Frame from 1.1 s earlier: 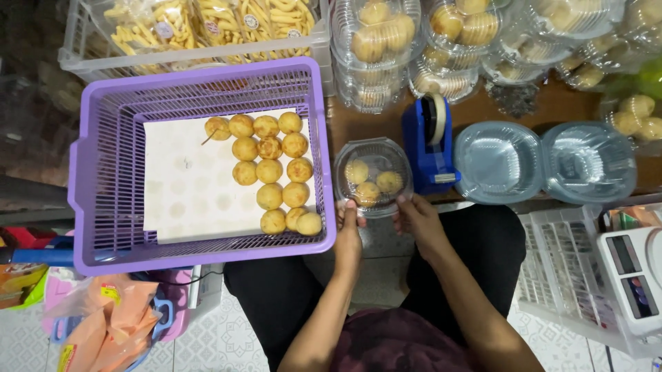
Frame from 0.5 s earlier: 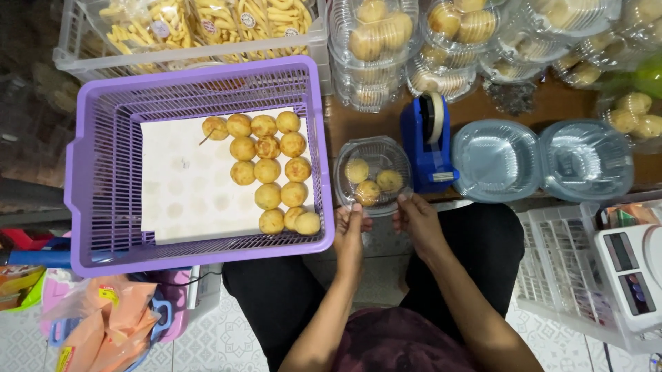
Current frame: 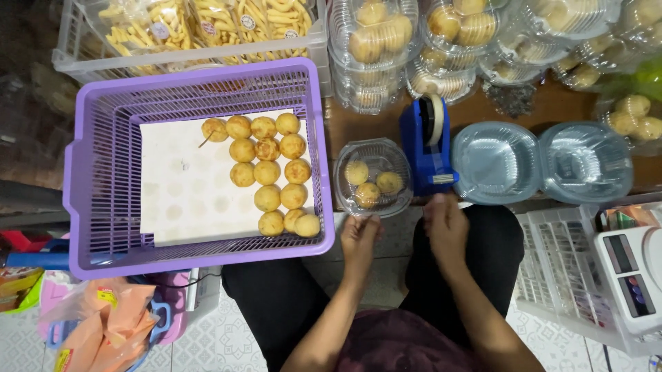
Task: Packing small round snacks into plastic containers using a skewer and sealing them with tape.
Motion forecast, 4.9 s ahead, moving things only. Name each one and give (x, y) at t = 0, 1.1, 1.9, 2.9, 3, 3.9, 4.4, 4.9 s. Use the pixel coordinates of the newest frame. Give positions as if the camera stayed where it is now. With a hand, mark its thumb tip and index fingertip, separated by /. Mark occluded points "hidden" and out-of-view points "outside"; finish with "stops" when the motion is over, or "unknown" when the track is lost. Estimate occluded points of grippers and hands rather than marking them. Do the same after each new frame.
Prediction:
strip of clear tape: hidden (440, 157) (439, 179) (441, 183) (441, 183) (429, 204) (376, 221) (372, 212)
left hand: (378, 216)/(375, 220) (431, 211)/(428, 179) (430, 213)/(429, 178) (432, 213)/(432, 179) (432, 214)/(432, 179) (424, 223)/(425, 193) (367, 223)/(371, 220) (369, 210)/(375, 215)
right hand: (437, 194)/(426, 209) (445, 161)/(445, 164) (443, 189)/(443, 199) (442, 186)/(444, 193) (442, 187)/(444, 194) (430, 205)/(433, 208) (387, 224)/(385, 221) (382, 217)/(379, 221)

